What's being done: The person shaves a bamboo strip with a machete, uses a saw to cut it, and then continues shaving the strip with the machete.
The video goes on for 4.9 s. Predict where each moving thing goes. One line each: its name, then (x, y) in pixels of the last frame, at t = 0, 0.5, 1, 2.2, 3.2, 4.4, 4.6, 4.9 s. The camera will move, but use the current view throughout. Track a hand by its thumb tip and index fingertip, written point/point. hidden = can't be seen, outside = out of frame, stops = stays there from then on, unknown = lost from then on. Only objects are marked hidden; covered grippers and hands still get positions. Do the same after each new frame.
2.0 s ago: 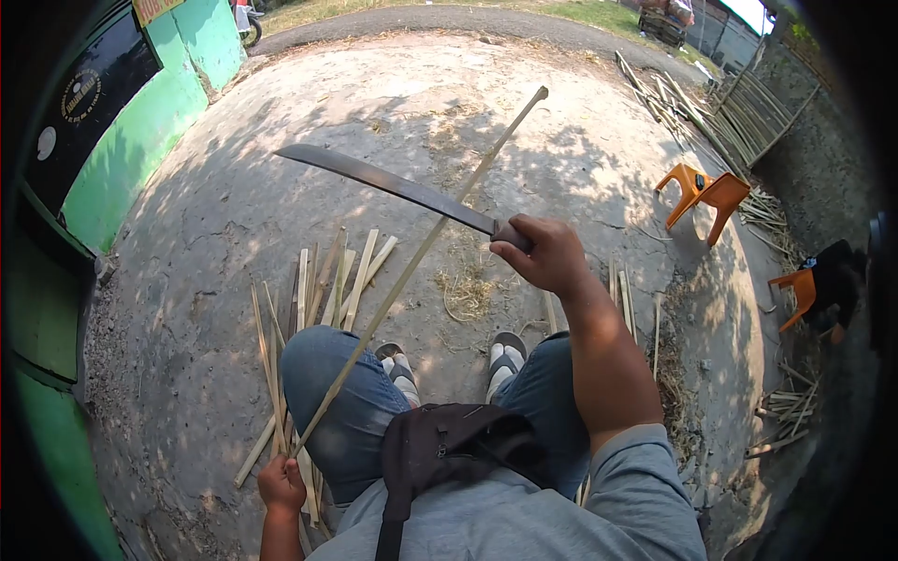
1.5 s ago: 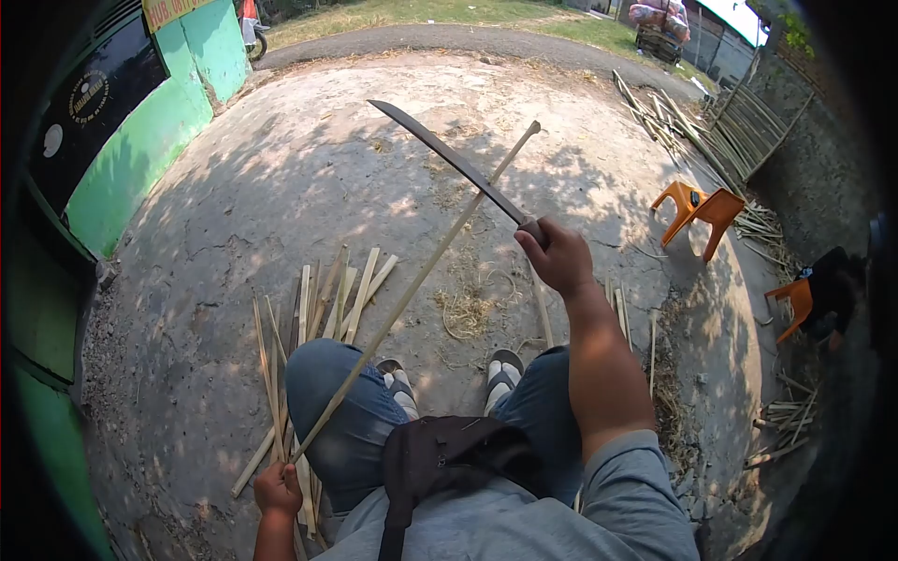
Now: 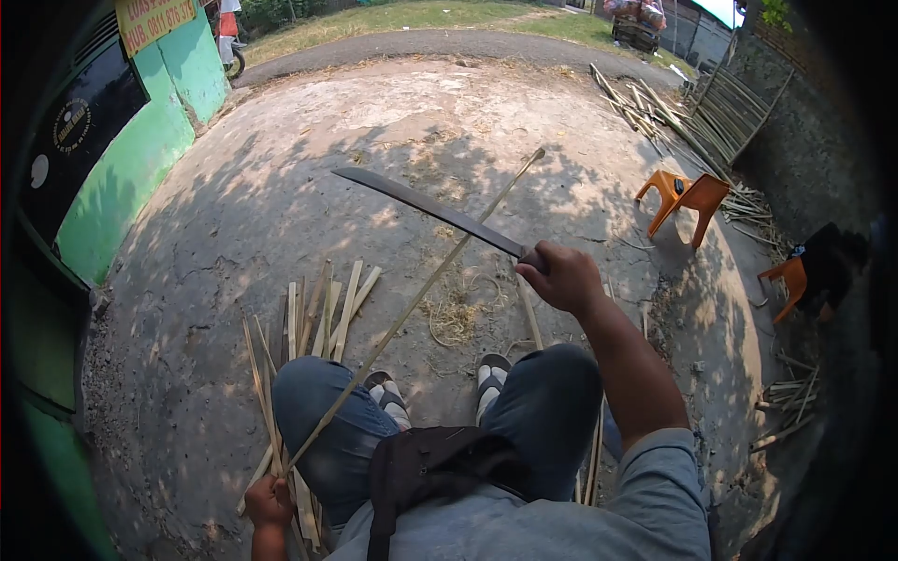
machete with brown handle: (442, 213) (521, 169) (501, 184) (591, 144) (484, 175) (456, 208) (471, 201) (484, 189)
long bamboo strip: (414, 304) (416, 319) (425, 314) (343, 166) (168, 93) (275, 87) (267, 86) (249, 148)
left hand: (285, 478)/(277, 493) (281, 476)/(270, 490) (280, 476)/(271, 488) (242, 422)/(247, 438) (304, 289)/(394, 288) (393, 317)/(265, 281) (187, 298)/(63, 360) unknown
right hand: (516, 269)/(541, 264) (563, 215)/(586, 223) (565, 242)/(589, 241) (590, 247)/(581, 241) (469, 314)/(478, 287) (477, 313)/(487, 314) (492, 301)/(503, 300) (498, 296)/(514, 291)

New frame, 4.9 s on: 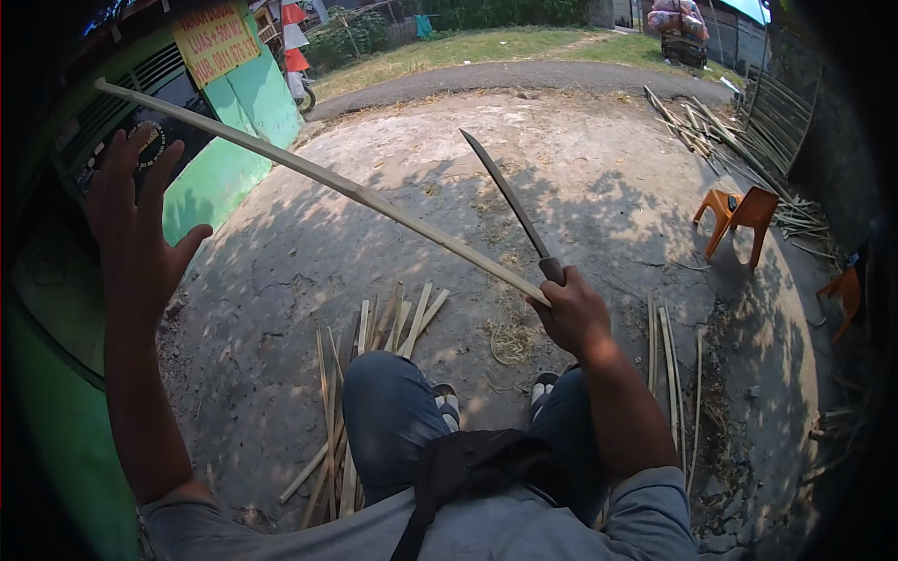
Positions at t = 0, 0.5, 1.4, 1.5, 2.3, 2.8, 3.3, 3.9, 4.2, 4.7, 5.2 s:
machete with brown handle: (518, 210) (480, 227) (523, 185) (499, 186) (660, 160) (635, 153) (598, 159) (551, 153) (555, 166) (392, 240) (391, 254)
long bamboo strip: (330, 178) (294, 277) (387, 282) (375, 278) (354, 279) (362, 284) (380, 295) (374, 301) (376, 296) (381, 286) (408, 293)
left hand: (183, 224)/(171, 141) (181, 255)/(173, 234) (346, 415)/(334, 427) (354, 411)/(341, 422) (343, 405)/(333, 418) (352, 411)/(340, 424) (355, 407)/(342, 420) (354, 408)/(339, 420) (355, 408)/(340, 421) (359, 385)/(353, 405) (365, 376)/(355, 394)
right hand: (531, 301)/(547, 297) (531, 317)/(539, 312) (557, 276)/(572, 242) (541, 284)/(554, 253) (699, 360)/(566, 375) (694, 351)/(552, 375) (674, 346)/(529, 365) (658, 343)/(505, 376) (654, 338)/(506, 353) (455, 337)/(450, 280) (476, 304)/(482, 299)

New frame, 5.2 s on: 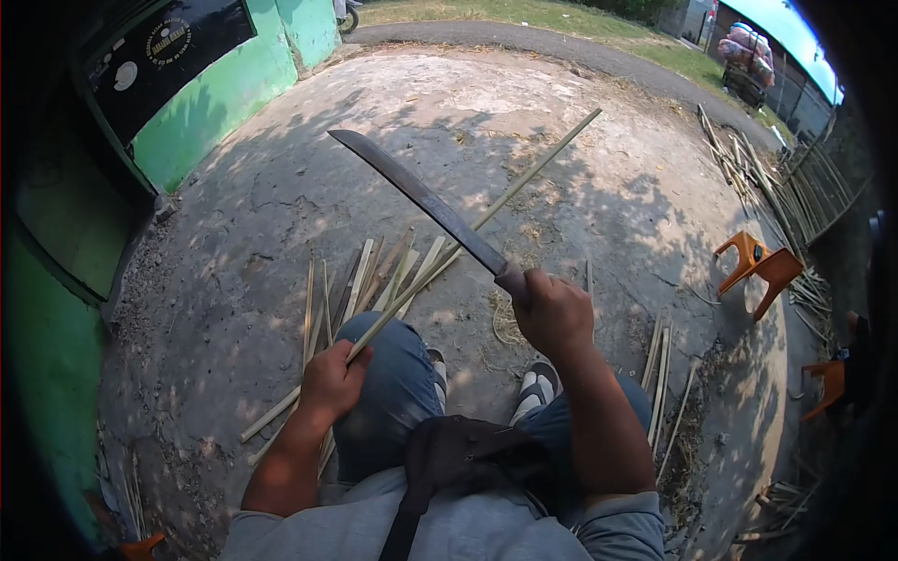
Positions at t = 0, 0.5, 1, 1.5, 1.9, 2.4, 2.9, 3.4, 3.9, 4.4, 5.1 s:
machete with brown handle: (435, 208) (415, 245) (434, 222) (462, 203) (422, 234) (413, 258) (415, 246) (418, 245) (412, 253) (438, 225) (429, 241)
long bamboo strip: (442, 258) (450, 253) (449, 261) (451, 264) (448, 256) (452, 252) (452, 263) (451, 264) (459, 261) stops
right hand: (521, 293)/(531, 290) (508, 301)/(518, 301) (519, 292)/(528, 292) (529, 281)/(539, 280) (525, 283)/(532, 284) (524, 282)/(533, 284) (494, 304)/(524, 296) (494, 306)/(525, 299) (493, 312)/(523, 304) (500, 304)/(531, 300) (506, 298)/(535, 297)

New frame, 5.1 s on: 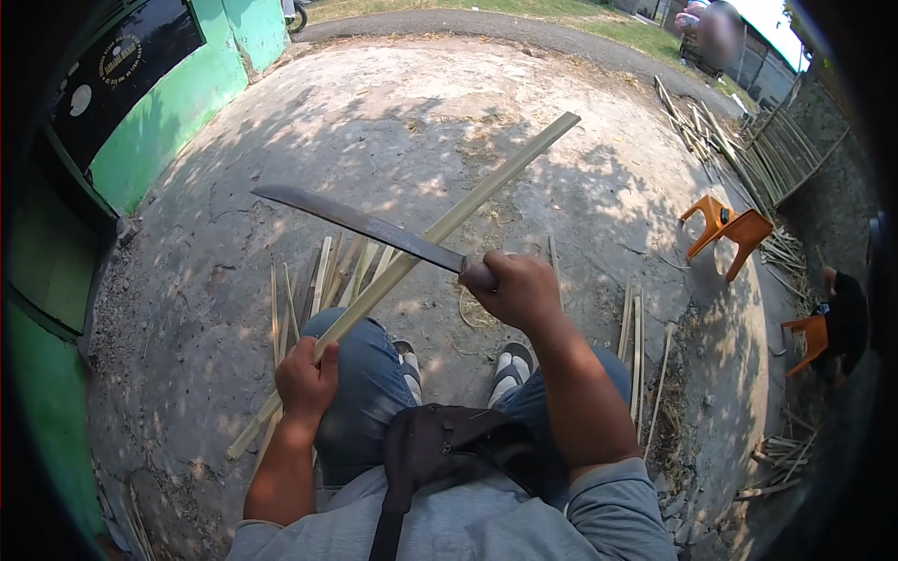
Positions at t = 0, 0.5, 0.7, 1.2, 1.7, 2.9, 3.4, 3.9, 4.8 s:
machete with brown handle: (379, 230) (402, 203) (414, 228) (386, 212) (372, 245) (350, 250) (355, 258) (370, 235) (413, 189)
right hand: (464, 280)/(494, 275) (481, 273)/(465, 292) (477, 273)/(452, 298) (445, 307)/(450, 293) (443, 302)/(480, 291) (450, 281)/(467, 284) (452, 284)/(470, 287) (462, 271)/(478, 277) (489, 251)/(503, 254)

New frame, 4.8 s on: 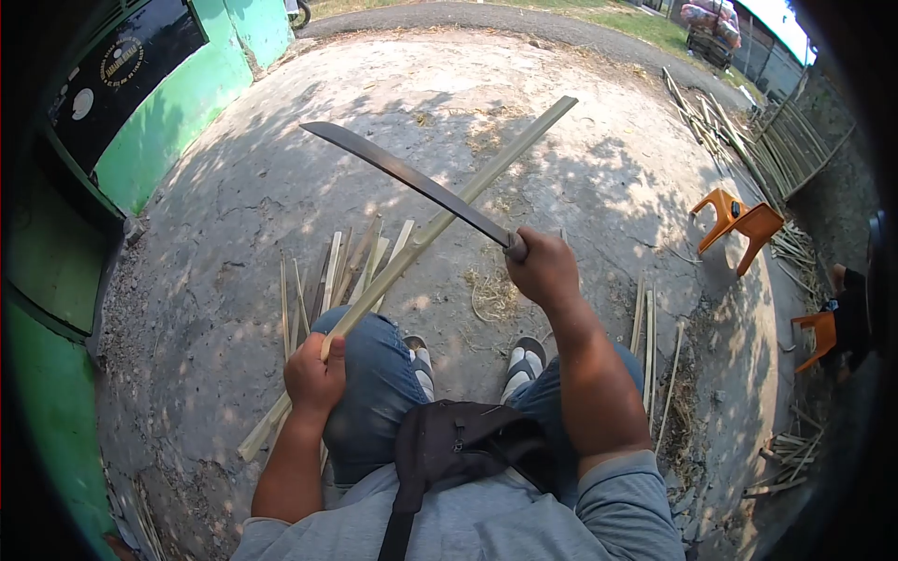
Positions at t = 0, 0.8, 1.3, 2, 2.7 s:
machete with brown handle: (424, 184) (429, 191) (375, 268) (369, 269) (358, 293)
long bamboo strip: (429, 233) (439, 258) (437, 248) stops
right hand: (503, 246)/(517, 249) (504, 252)/(517, 260) (479, 266)/(497, 271) (470, 272)/(490, 276) (462, 282)/(476, 283)

